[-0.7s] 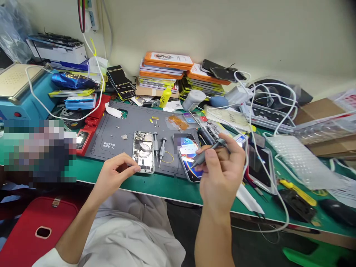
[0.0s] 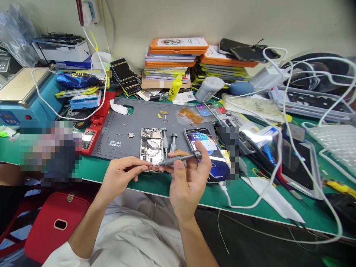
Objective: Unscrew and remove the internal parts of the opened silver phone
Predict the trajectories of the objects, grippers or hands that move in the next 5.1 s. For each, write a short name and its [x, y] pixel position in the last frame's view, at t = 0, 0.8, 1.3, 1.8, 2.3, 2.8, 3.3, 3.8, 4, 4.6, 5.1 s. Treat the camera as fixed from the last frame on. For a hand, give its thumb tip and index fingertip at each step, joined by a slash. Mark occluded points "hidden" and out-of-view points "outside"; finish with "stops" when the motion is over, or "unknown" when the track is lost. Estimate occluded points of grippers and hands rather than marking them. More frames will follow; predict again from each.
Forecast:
gray precision screwdriver: [177, 159] [176, 159] [178, 159] [174, 159] [166, 156] [161, 156] [158, 159] [162, 158] [159, 157] [159, 158] [166, 157]
left hand: [147, 166]/[152, 165] [149, 168]/[154, 168] [150, 170]/[156, 165] [132, 154]/[140, 165] [134, 157]/[142, 167] [135, 157]/[142, 167] [125, 153]/[129, 156] [117, 146]/[119, 146] [120, 145]/[120, 145] [134, 148]/[132, 160] [149, 163]/[146, 165]
right hand: [177, 161]/[195, 142] [176, 160]/[190, 142] [183, 159]/[191, 140] [162, 164]/[175, 148] [159, 162]/[170, 145] [156, 162]/[163, 144] [160, 163]/[159, 150] [161, 161]/[161, 147] [160, 160]/[159, 145] [162, 161]/[158, 146] [158, 161]/[176, 143]

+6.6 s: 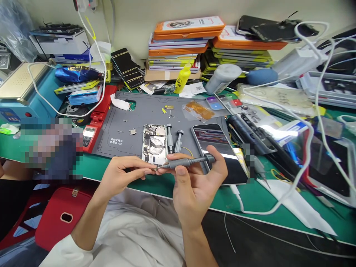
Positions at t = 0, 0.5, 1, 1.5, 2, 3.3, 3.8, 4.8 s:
gray precision screwdriver: [184, 162] [182, 162] [185, 163] [178, 163] [168, 161] [175, 165] [170, 165] [173, 163]
small silver metal plate: [132, 132] [132, 132] [132, 132] [132, 132] [132, 132] [131, 132] [133, 150] [145, 157]
left hand: [152, 170]/[156, 168] [153, 172]/[157, 170] [153, 171]/[155, 168] [139, 154]/[140, 163] [141, 156]/[142, 165] [132, 134]/[129, 130] [129, 152]/[134, 145] [142, 158]/[142, 156]
right hand: [177, 166]/[205, 146] [176, 166]/[202, 146] [191, 166]/[211, 142] [169, 168]/[189, 152] [161, 169]/[174, 153] [174, 168]/[177, 161] [170, 168]/[175, 159] [170, 169]/[178, 155]

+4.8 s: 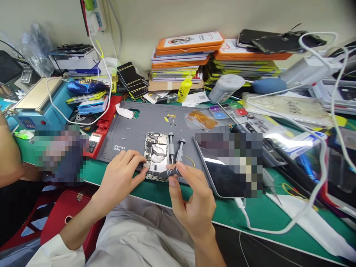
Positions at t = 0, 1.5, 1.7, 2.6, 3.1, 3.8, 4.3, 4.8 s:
gray precision screwdriver: [172, 172] [198, 177] [167, 176] [155, 177] [156, 176] [173, 177] [209, 165] [206, 165]
left hand: [144, 165]/[145, 163] [148, 177]/[149, 168] [149, 176]/[148, 167] [145, 172]/[149, 169] [145, 172]/[149, 168] [141, 170]/[147, 168] [140, 169]/[146, 166] [132, 141]/[133, 137]
right hand: [170, 178]/[175, 165] [186, 177]/[196, 165] [164, 168]/[160, 161] [163, 169]/[153, 164] [164, 169]/[152, 166] [168, 169]/[164, 158] [193, 167]/[220, 144] [194, 167]/[224, 143]

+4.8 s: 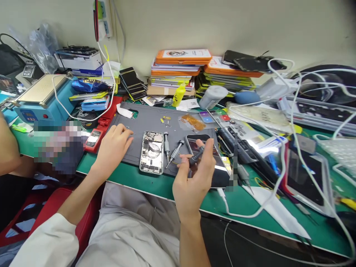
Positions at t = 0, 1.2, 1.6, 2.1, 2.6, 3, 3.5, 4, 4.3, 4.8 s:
gray precision screwdriver: [196, 157] [183, 148] [180, 150] [178, 149] [176, 149] stops
gray precision screwdriver: [175, 152] [175, 152] [175, 152] [173, 148] [180, 153] [187, 157] [171, 161] stops
left hand: [131, 138]/[132, 134] [131, 133]/[130, 135] [133, 147]/[131, 157] [148, 164]/[145, 165] [141, 158]/[140, 169] [144, 160]/[142, 165] [147, 164]/[150, 166] [147, 164]/[152, 164] [147, 165]/[153, 165] [149, 169]/[156, 168]
right hand: [186, 160]/[210, 138] [169, 148]/[174, 149] [173, 143]/[174, 149] [174, 151]/[177, 144] [176, 153]/[176, 146] [187, 154]/[195, 149] [170, 161]/[186, 147] [170, 163]/[191, 149] [169, 163]/[189, 149] [172, 164]/[189, 148]

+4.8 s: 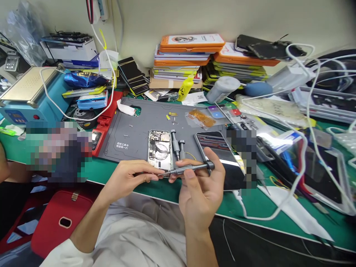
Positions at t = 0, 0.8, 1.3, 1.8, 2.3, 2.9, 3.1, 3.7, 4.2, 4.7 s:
gray precision screwdriver: [189, 169] [167, 162] [165, 161] [168, 160] [163, 159] [162, 159] [160, 159] [165, 158] [204, 140] hidden
left hand: [159, 175]/[167, 173] [140, 154]/[146, 160] [144, 156]/[149, 163] [144, 156]/[149, 163] [146, 156]/[150, 163] [137, 160]/[152, 159] [138, 160]/[153, 160] [139, 158]/[152, 162] [138, 158]/[151, 164] [137, 160]/[147, 170]
right hand: [186, 168]/[204, 150] [163, 167]/[172, 154] [161, 166]/[168, 151] [166, 168]/[177, 152] [171, 163]/[169, 149] [169, 162]/[165, 148] [168, 161]/[161, 148] [168, 158]/[159, 144] [195, 143]/[204, 129] [174, 138]/[176, 141]

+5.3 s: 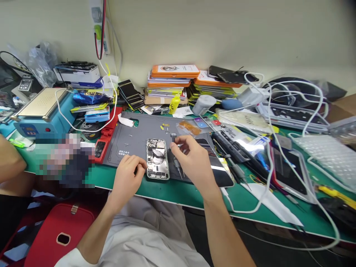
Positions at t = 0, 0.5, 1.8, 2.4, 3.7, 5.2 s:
gray precision screwdriver: [175, 142] [187, 159] [185, 163] [186, 163] [189, 163] [158, 162]
left hand: [138, 164]/[145, 171] [124, 150]/[126, 148] [150, 170]/[150, 171] [149, 171]/[150, 172] [147, 173]/[150, 172] [142, 172]/[142, 173]
right hand: [170, 144]/[172, 145] [179, 162]/[182, 157] [178, 165]/[180, 160] [178, 165]/[181, 161] [179, 166]/[190, 153] [157, 164]/[168, 146]

